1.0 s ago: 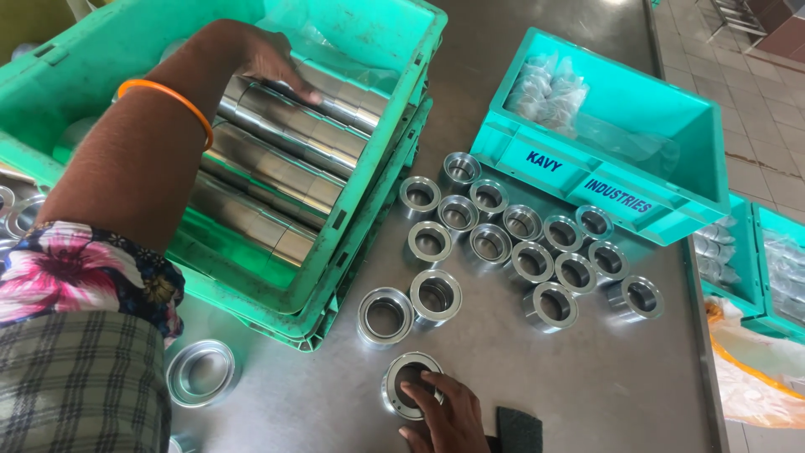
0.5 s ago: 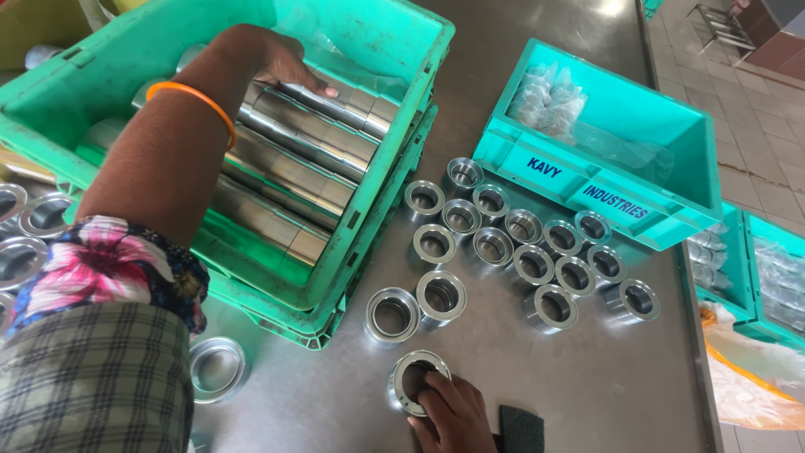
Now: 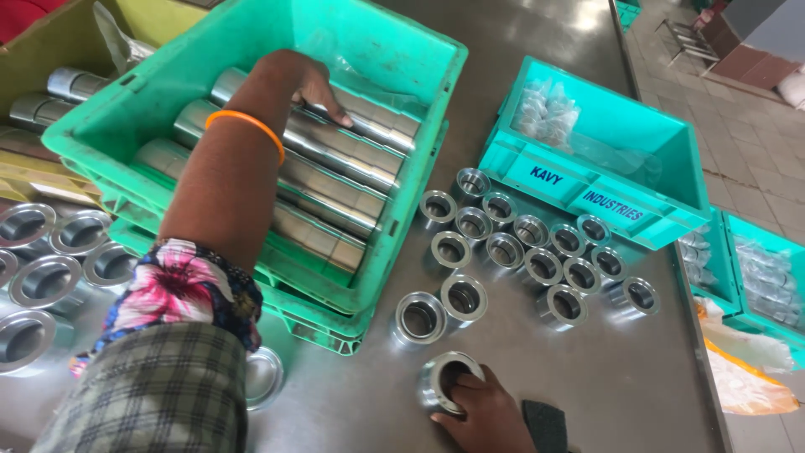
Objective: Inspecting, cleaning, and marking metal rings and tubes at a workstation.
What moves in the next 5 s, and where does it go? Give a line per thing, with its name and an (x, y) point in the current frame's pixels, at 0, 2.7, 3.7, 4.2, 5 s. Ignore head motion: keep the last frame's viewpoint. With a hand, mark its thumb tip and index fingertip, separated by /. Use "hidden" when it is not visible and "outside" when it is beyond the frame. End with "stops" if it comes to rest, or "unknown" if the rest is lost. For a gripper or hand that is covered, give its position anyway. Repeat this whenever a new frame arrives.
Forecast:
steel ring stack: (462, 301) (430, 92) (383, 82) stops
steel ring stack: (419, 320) (419, 320) (425, 337) (484, 124) (354, 69)
left hand: (346, 123)/(315, 88) (333, 40)/(317, 26) (315, 67)/(303, 49) unknown
right hand: (439, 419)/(448, 391) (431, 120)/(394, 88) (404, 372)/(415, 346) (461, 166)/(490, 90) (479, 189)/(455, 146)

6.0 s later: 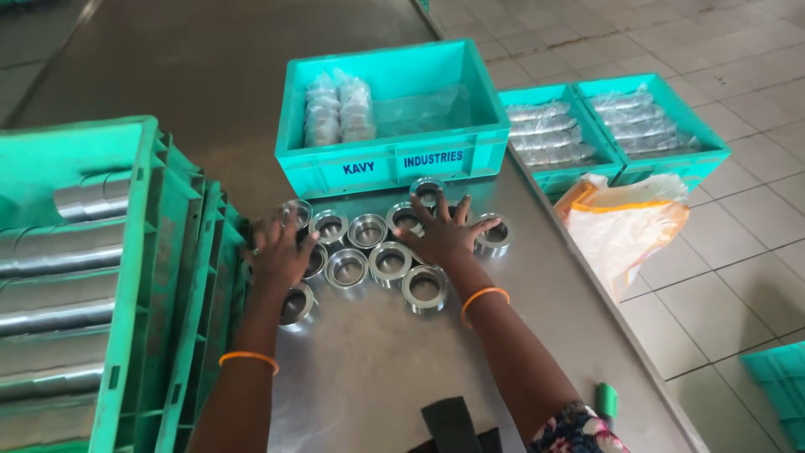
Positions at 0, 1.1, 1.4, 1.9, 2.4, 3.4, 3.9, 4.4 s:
shiny steel ring: (296, 307) (336, 323) (331, 349) (381, 409) (373, 414) (379, 419) (354, 412) (342, 413)
left hand: (316, 233)/(289, 206) (361, 326)/(339, 307) (354, 375)/(344, 358) outside/(373, 439) outside/(376, 440) outside/(380, 435) (309, 398)/(344, 400) (287, 396)/(338, 368)
right hand: (399, 230)/(417, 196) (410, 303)/(410, 277) (386, 368)/(378, 347) (386, 406)/(362, 368) (392, 393)/(359, 372) (390, 399)/(364, 372) (375, 397)/(356, 371) outside/(340, 399)

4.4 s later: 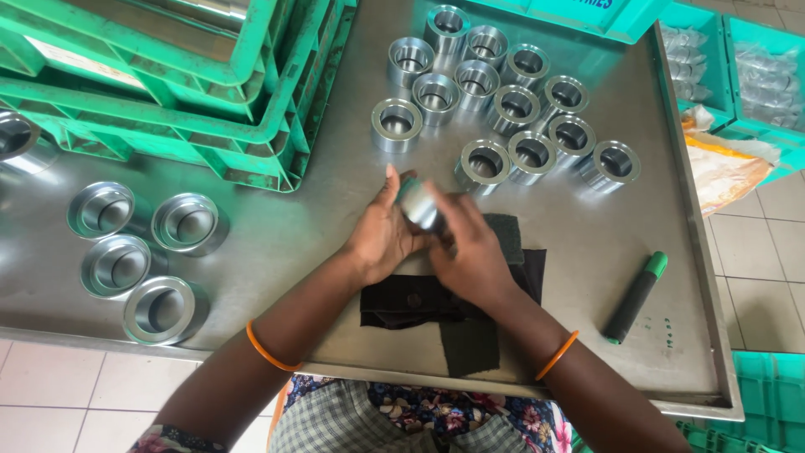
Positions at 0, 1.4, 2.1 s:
shiny steel ring: (421, 205) (345, 197) (345, 197)
shiny steel ring: (483, 166) (466, 208) (478, 223)
left hand: (384, 167)/(426, 174) (420, 190)/(409, 167) (471, 259)/(474, 233)
right hand: (430, 244)/(434, 184) (477, 222)/(485, 176) (476, 219)/(469, 187)

